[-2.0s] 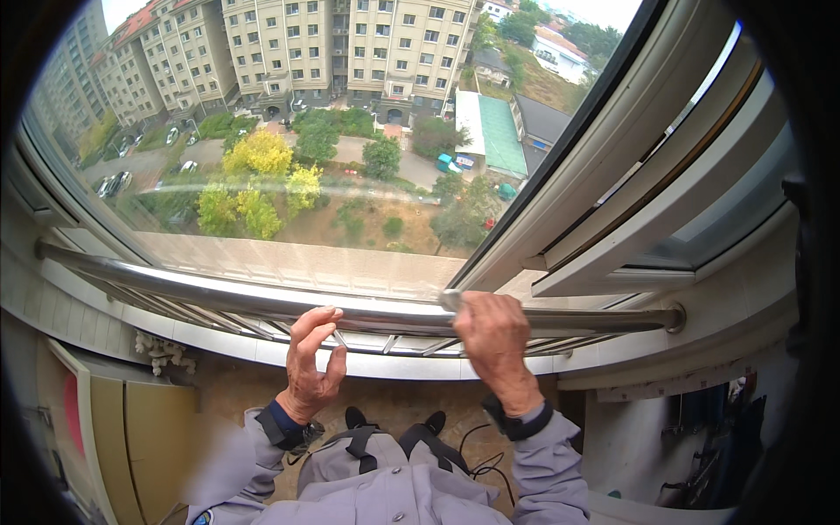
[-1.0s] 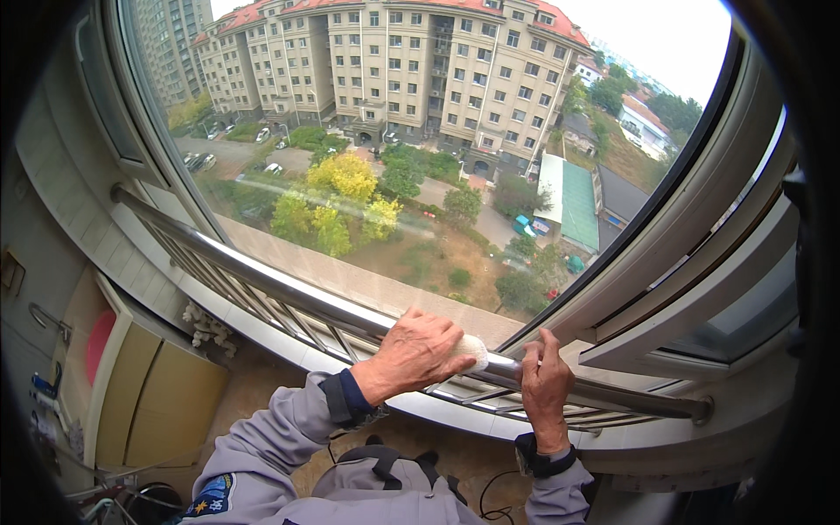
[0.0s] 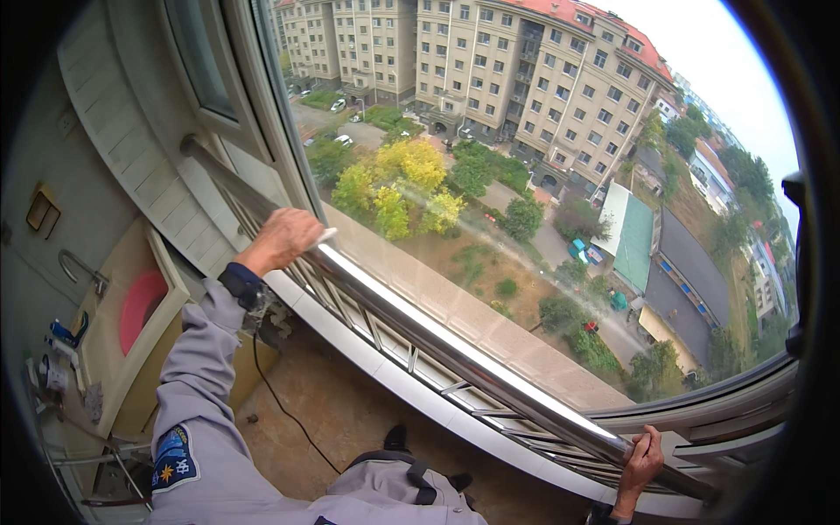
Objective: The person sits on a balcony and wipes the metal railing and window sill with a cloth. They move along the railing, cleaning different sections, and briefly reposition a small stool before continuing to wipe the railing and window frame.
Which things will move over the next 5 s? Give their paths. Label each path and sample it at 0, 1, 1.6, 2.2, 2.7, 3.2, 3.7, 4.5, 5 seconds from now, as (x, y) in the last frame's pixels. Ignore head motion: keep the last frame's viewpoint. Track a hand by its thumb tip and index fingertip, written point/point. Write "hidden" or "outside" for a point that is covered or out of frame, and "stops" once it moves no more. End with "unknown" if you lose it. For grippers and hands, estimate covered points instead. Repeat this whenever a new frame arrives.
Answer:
small beige cloth: (320, 235) (551, 439) (644, 496) (623, 474) (575, 471) (503, 460) (649, 488) (744, 459) (701, 447)
left hand: (315, 238)/(314, 236) (531, 448)/(552, 439) (531, 459)/(538, 452) (460, 434)/(462, 434) (459, 436)/(465, 429) (503, 466)/(512, 453) (506, 408)/(511, 407) (507, 369)/(513, 369) (513, 370)/(518, 368)
right hand: (648, 438)/(645, 429) (635, 433)/(643, 425) (644, 506)/(643, 508) (623, 468)/(630, 468) (551, 440)/(565, 432) (502, 475)/(511, 455) (653, 496)/(649, 492) (740, 459)/(743, 454) (689, 453)/(696, 443)

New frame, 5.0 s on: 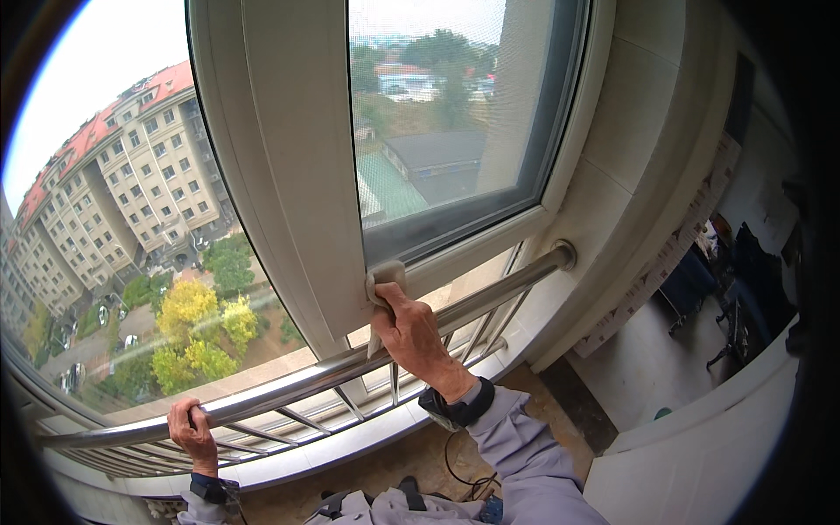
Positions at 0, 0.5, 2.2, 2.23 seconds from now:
small beige cloth: (385, 291) (568, 223) (251, 422) (242, 422)
left hand: (192, 410)/(194, 406) (191, 410)/(194, 406) (253, 431)/(247, 411) (245, 429)/(241, 408)
right hand: (373, 312)/(371, 298) (565, 229)/(571, 227) (250, 408)/(229, 387) (248, 393)/(224, 371)

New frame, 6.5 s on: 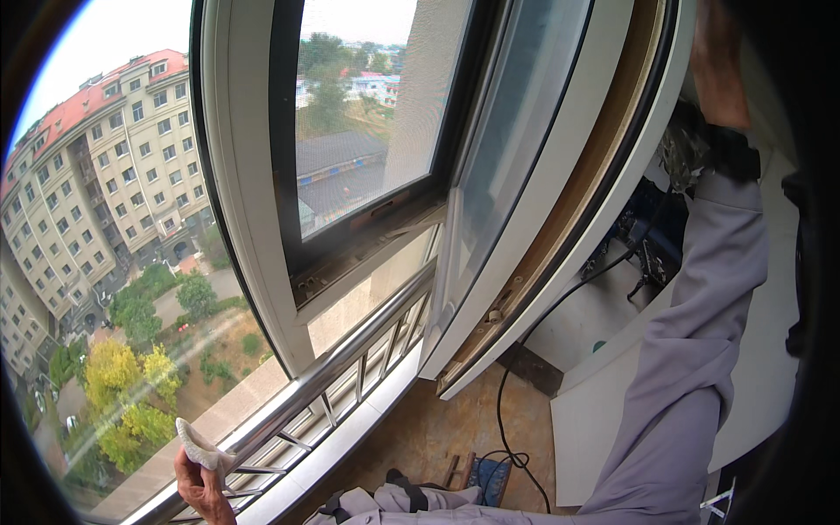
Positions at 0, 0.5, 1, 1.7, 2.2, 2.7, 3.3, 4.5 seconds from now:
small beige cloth: (203, 450) (241, 453) (296, 459) (341, 436) (347, 437) (343, 441) hidden (346, 439)
white-framed casement window sash: hidden hidden (416, 138) (362, 122) stops
left hand: (202, 458)/(188, 440) (238, 461)/(227, 443) (291, 468)/(283, 446) (329, 454)/(336, 442) (328, 437)/(334, 431) (332, 452)/(337, 440) (351, 432)/(356, 422) (348, 437)/(354, 430)

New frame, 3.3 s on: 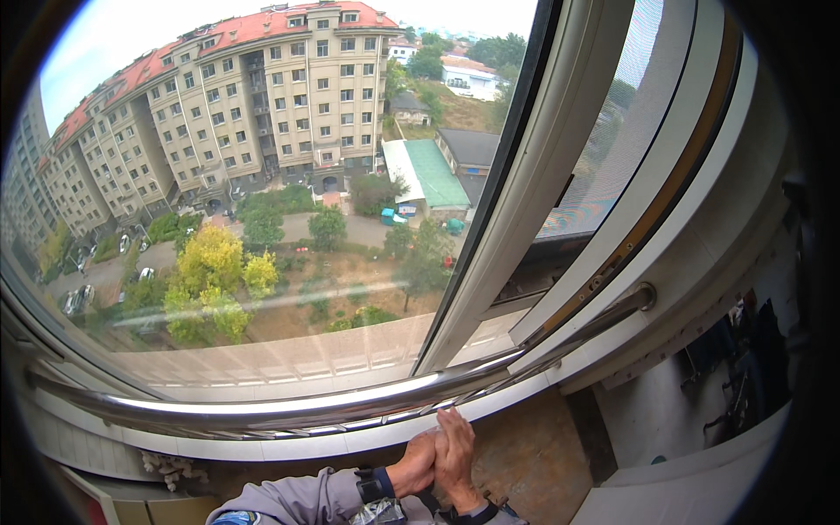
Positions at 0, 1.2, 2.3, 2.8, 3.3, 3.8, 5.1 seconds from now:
small beige cloth: hidden (442, 440) (465, 441) (505, 420) (648, 407) (622, 391) (650, 293)
left hand: (446, 435)/(454, 427) (444, 439)/(452, 436) (437, 443)/(440, 433) (488, 418)/(482, 408) (473, 425)/(474, 416) (397, 386)/(395, 373) (342, 385)/(338, 382)
right hand: (447, 431)/(442, 413) (449, 432)/(449, 416) (474, 442)/(465, 431) (522, 422)/(509, 414) (652, 409)/(649, 407) (633, 388)/(627, 385) (650, 292)/(649, 289)

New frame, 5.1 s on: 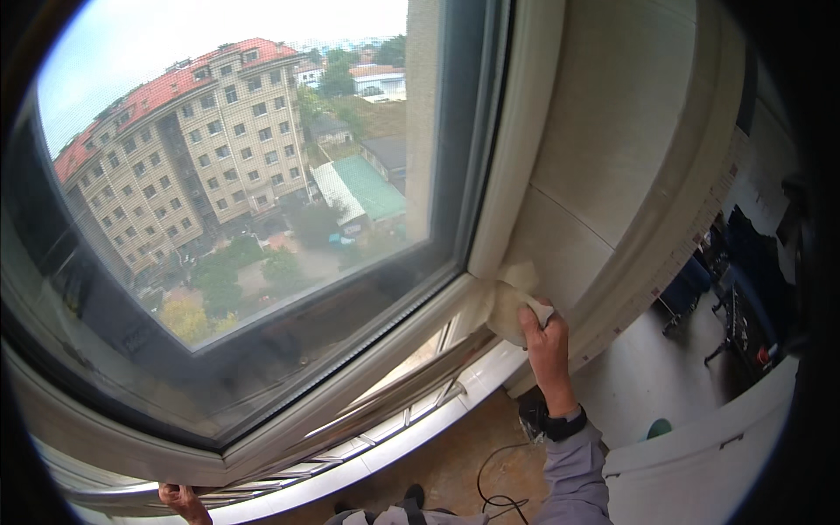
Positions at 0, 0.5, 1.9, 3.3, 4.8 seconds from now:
small beige cloth: (517, 312) (535, 308) (366, 402) (529, 339) (259, 486)
left hand: (176, 471)/(175, 469) (173, 470)/(173, 469) (190, 469)/(188, 468) (176, 466)/(177, 463) (193, 475)/(191, 475)
right hand: (513, 313)/(516, 304) (529, 324)/(540, 305) (356, 401)/(361, 390) (517, 347)/(532, 333) (275, 504)/(261, 493)

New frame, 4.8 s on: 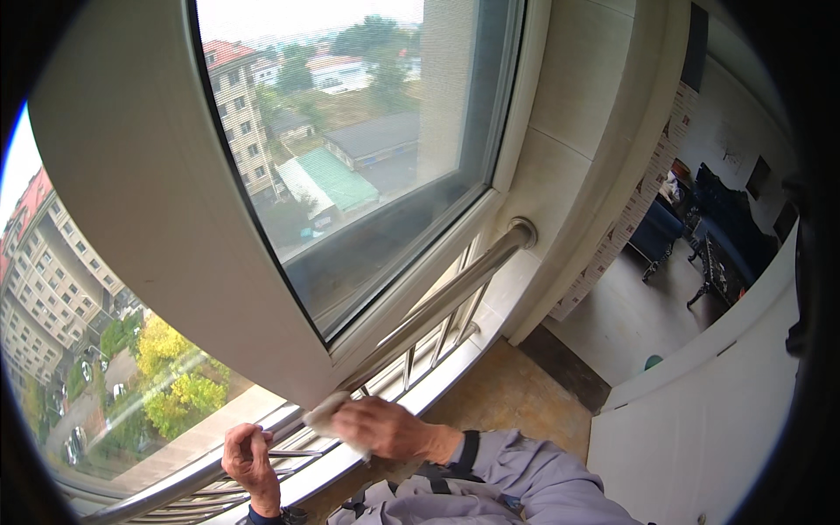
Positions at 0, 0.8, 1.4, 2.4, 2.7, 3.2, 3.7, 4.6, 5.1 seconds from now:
small beige cloth: (333, 419) (449, 284) (470, 272) (281, 412) (486, 347) (518, 253) (414, 356) (515, 230) (509, 228)
left hand: (255, 432)/(254, 431) (238, 440)/(239, 434) (241, 441)/(241, 436) (265, 433)/(260, 429) (258, 433)/(255, 429) (242, 426)/(243, 422) (231, 427)/(229, 424) (219, 441)/(209, 430) (215, 445)/(209, 438)
right hand: (350, 435)/(338, 425) (448, 282)/(454, 281) (460, 271)/(464, 267) (305, 436)/(285, 414) (498, 338)/(494, 334) (509, 257)/(517, 255) (416, 348)/(421, 339) (510, 241)/(514, 231) (514, 241)/(516, 236)

